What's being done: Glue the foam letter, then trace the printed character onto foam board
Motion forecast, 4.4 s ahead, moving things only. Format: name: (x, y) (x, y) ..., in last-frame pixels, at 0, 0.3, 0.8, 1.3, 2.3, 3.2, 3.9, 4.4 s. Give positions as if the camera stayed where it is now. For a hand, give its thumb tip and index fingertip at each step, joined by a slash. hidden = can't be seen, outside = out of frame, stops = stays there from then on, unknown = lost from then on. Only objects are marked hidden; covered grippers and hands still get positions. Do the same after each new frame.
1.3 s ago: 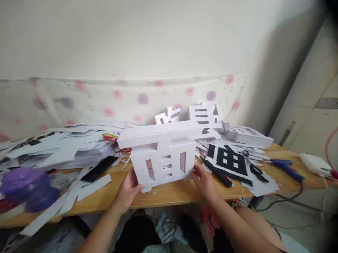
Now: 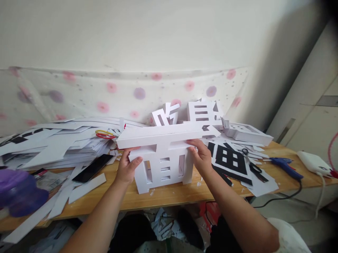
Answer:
white foam 面 character: (164, 156) (164, 157) (167, 153) (169, 154) (171, 158) (172, 158) (167, 158) (175, 161)
left hand: (142, 157)/(138, 149) (139, 168)/(134, 150) (150, 171)/(144, 160) (153, 163)/(149, 160) (154, 175)/(149, 169) (156, 170)/(155, 167) (148, 170)/(149, 165) (155, 175)/(152, 166)
right hand: (191, 147)/(187, 143) (195, 150)/(193, 140) (187, 166)/(184, 152) (180, 168)/(179, 158) (176, 176)/(172, 170) (178, 175)/(176, 174) (174, 174)/(172, 163) (174, 183)/(175, 176)

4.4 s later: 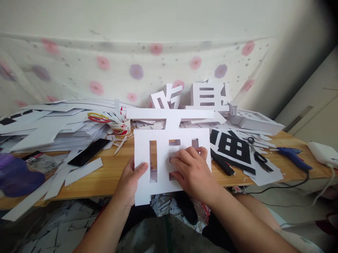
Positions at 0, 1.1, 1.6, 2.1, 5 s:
white foam 面 character: (173, 148) (162, 145) (164, 144) (166, 144) (168, 148)
blue hot glue gun: (293, 156) hidden (292, 153) hidden (200, 180)
left hand: (150, 164)/(148, 153) (136, 175)/(126, 159) unknown
right hand: (172, 171)/(172, 165) (270, 145)/(270, 142) (288, 156)/(291, 154) unknown

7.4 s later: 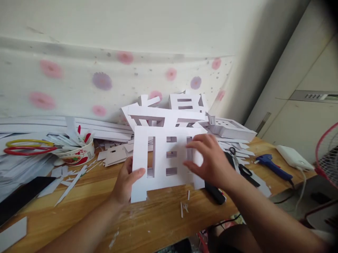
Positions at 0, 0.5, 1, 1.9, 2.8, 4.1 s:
white foam 面 character: (170, 146) (164, 148) (168, 151) (166, 153) (133, 207) (128, 209)
left hand: (145, 169)/(141, 161) (139, 173)/(138, 165) (141, 178)/(139, 166) (135, 182)/(138, 171) outside/(138, 226) (123, 248)/(138, 221)
right hand: (189, 158)/(188, 146) (171, 168)/(166, 157) (176, 172)/(170, 164) (166, 179)/(164, 167) unknown

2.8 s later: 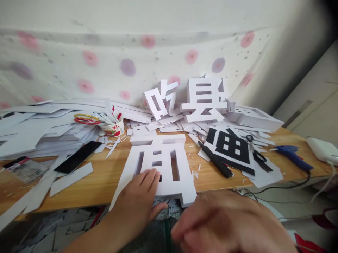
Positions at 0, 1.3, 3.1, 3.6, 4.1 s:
white foam 面 character: (156, 164) (154, 163) (158, 162) (154, 155) (157, 165)
left hand: (161, 198)/(160, 175) (152, 182)/(160, 172) (152, 185)/(161, 175) unknown
right hand: (192, 247)/(192, 236) (157, 164)/(148, 141) (201, 172)/(195, 165) (163, 159)/(156, 157) (159, 166)/(155, 172)

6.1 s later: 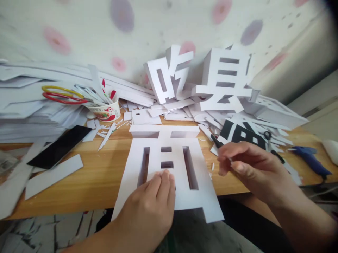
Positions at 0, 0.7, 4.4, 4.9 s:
right hand: (228, 162)/(225, 160) (170, 168)/(164, 167) unknown

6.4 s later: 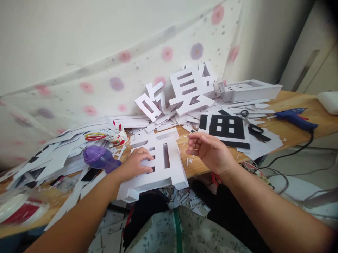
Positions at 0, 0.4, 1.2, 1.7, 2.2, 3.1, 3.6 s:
left hand: (152, 168)/(153, 162) (152, 167)/(152, 163) (150, 166)/(153, 163) (148, 167)/(152, 165) (149, 165)/(152, 166) (151, 169)/(152, 169) (150, 169)/(152, 169)
right hand: (200, 136)/(192, 137) (192, 141)/(186, 140) (154, 178)/(152, 171) (147, 183)/(149, 172) (143, 183)/(148, 173) (141, 186)/(148, 176) (140, 187)/(147, 176)

